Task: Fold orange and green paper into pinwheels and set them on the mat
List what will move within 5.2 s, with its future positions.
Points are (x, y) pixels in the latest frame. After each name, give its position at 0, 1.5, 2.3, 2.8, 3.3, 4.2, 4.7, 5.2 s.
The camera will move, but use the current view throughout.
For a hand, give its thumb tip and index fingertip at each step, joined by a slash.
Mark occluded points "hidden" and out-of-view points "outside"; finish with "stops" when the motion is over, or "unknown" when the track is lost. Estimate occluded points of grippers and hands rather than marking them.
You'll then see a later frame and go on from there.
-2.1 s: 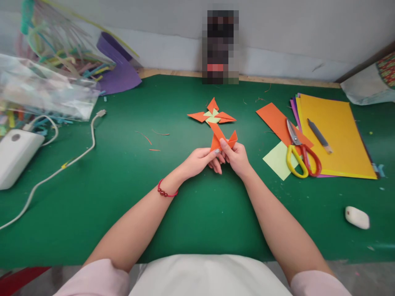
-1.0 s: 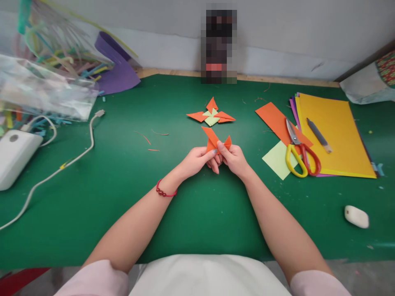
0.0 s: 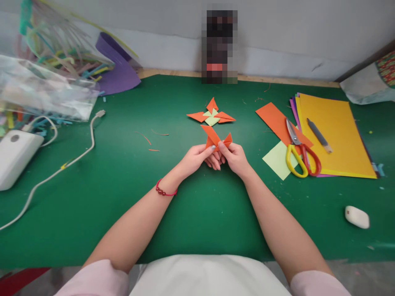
folded orange paper piece: (216, 141) (214, 142) (210, 145) (208, 145) (209, 148) (210, 150) (211, 148) (214, 143)
left hand: (219, 146)/(218, 160) (223, 153)/(219, 163) (221, 152)/(216, 163) (221, 151)/(218, 163) (223, 155)/(222, 165) (224, 157)/(219, 169) (223, 158)/(220, 165) (224, 156)/(220, 161)
right hand: (219, 142)/(221, 159) (217, 142)/(224, 162) (219, 143)/(222, 163) (216, 144)/(221, 162) (218, 146)/(228, 166) (219, 143)/(222, 164) (215, 145)/(222, 161) (218, 141)/(223, 157)

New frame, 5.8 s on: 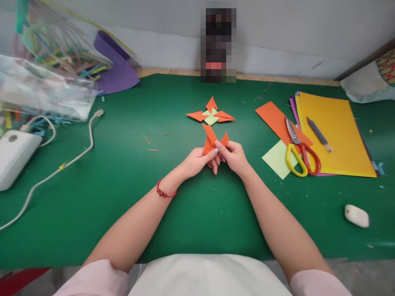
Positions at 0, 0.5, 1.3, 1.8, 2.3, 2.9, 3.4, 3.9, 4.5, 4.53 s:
left hand: (222, 150)/(217, 164) (221, 149)/(220, 163) (222, 150)/(220, 163) (222, 153)/(219, 164) (221, 156)/(217, 172) (220, 157)/(217, 173) (220, 154)/(217, 172) (219, 150)/(218, 167) (220, 156)/(212, 175) (220, 156)/(211, 175)
right hand: (215, 142)/(221, 156) (219, 139)/(221, 156) (217, 141)/(222, 157) (222, 140)/(225, 161) (216, 150)/(223, 160) (219, 148)/(226, 160) (220, 144)/(221, 159) (214, 150)/(219, 162) (216, 150)/(226, 165) (215, 151)/(226, 165)

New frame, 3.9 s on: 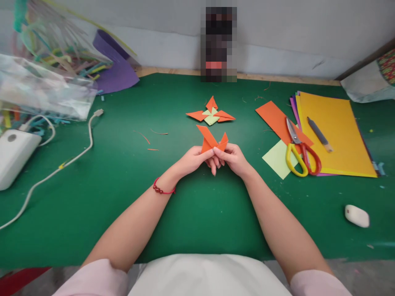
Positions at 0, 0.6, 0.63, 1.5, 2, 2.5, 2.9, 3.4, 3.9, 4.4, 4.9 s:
left hand: (219, 150)/(218, 167) (220, 156)/(212, 175) (220, 156)/(211, 175) (219, 157)/(211, 175) (219, 157)/(209, 176) (220, 158)/(210, 176) (218, 149)/(210, 171) (208, 134)/(210, 143) (215, 144)/(215, 146) (195, 126)/(214, 137) (195, 128)/(215, 134)
right hand: (214, 150)/(219, 162) (215, 149)/(226, 165) (215, 150)/(226, 165) (221, 144)/(230, 162) (219, 146)/(225, 160) (219, 150)/(225, 157) (215, 148)/(215, 159) (223, 139)/(213, 156) (221, 139)/(216, 156) (215, 145)/(218, 148) (217, 140)/(220, 144)

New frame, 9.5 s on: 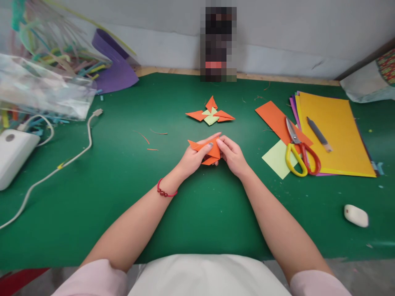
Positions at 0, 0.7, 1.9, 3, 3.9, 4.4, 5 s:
left hand: (215, 143)/(222, 135) (216, 147)/(220, 136) (213, 147)/(219, 138) (217, 152)/(222, 135) stops
right hand: (217, 141)/(215, 148) (218, 140)/(217, 148) (217, 140)/(217, 149) (222, 138)/(222, 147) (224, 136)/(225, 147) (218, 139)/(219, 145) (212, 146)/(217, 145)

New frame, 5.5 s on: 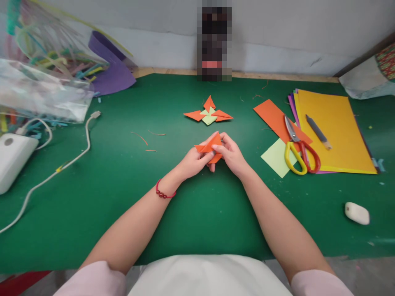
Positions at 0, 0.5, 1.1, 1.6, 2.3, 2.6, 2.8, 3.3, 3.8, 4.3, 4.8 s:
folded orange paper piece: (213, 146) (212, 143) (213, 144) (217, 140) (211, 136) (217, 139) stops
left hand: (217, 153)/(219, 133) (212, 141)/(221, 143) (211, 147)/(218, 149) (214, 153)/(216, 130) (205, 134)/(200, 135) (213, 141)/(213, 140) (212, 139)/(211, 143) (214, 141)/(212, 145) (214, 142)/(211, 144) (214, 142)/(213, 146) (216, 146)/(215, 145)
right hand: (211, 143)/(216, 144) (212, 141)/(213, 142) (211, 145)/(214, 148) (216, 141)/(217, 143) (223, 137)/(221, 126) (213, 147)/(212, 146) (212, 151)/(212, 149) (212, 149)/(216, 148) (210, 143)/(220, 143) (211, 142)/(219, 149) (213, 142)/(221, 148)

